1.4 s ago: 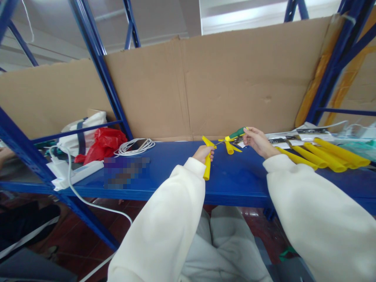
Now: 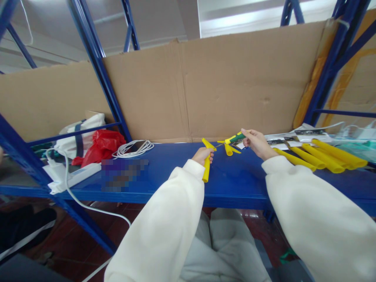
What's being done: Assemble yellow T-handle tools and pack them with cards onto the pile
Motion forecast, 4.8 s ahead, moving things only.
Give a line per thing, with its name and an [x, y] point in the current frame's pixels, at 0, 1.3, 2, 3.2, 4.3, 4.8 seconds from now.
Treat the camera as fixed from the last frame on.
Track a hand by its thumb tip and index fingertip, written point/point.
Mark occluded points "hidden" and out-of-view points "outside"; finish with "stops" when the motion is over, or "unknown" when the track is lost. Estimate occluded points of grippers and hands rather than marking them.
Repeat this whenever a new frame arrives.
yellow T-handle scraper: [207, 159] [208, 158] [212, 161] [218, 150] [217, 146] [216, 147]
green and yellow screwdriver: [234, 139] [223, 158] stops
left hand: [214, 151]/[214, 150] [212, 151]/[212, 143] [216, 157]/[221, 147] [218, 155]/[225, 149] [216, 152]/[224, 142] [214, 151]/[223, 142]
right hand: [240, 128]/[244, 135] [247, 144]/[243, 142] [245, 149]/[242, 152] [227, 148]/[227, 149] [226, 143]/[232, 148] [230, 144]/[231, 147]

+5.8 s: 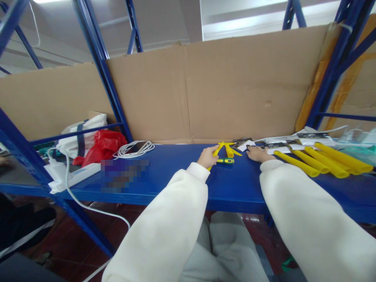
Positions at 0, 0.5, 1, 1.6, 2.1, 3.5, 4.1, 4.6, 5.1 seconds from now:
green and yellow screwdriver: [223, 161] [223, 161] [223, 161] [223, 161] [223, 161] [226, 158] [239, 138] stops
left hand: [217, 157]/[219, 145] [217, 157]/[220, 146] [217, 157]/[219, 145] [228, 156]/[223, 142] [229, 155]/[223, 141] [222, 151]/[214, 141] [217, 153]/[211, 144] stops
right hand: [245, 150]/[243, 148] [250, 151]/[246, 153] [247, 154]/[242, 154] [226, 145]/[231, 144] [225, 144]/[229, 143] [226, 163]/[227, 159] [240, 129]/[242, 134] [241, 127]/[243, 133] [242, 126]/[244, 133]

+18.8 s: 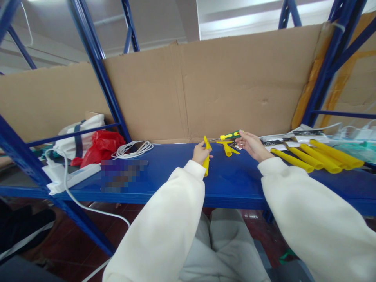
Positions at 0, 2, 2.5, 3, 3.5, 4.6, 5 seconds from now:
green and yellow screwdriver: [230, 136] [226, 152] [231, 155] [235, 156] stops
black and white packaging card: [237, 144] [237, 144] [237, 144] [237, 144] [240, 143] [230, 130] [215, 133]
left hand: [213, 148]/[208, 141] [212, 154]/[213, 144] [211, 157]/[213, 146] [210, 156]/[208, 145] [209, 156]/[206, 145] [208, 142]/[210, 140] [210, 141]/[213, 141]
right hand: [236, 128]/[239, 135] [228, 147]/[232, 149] unknown

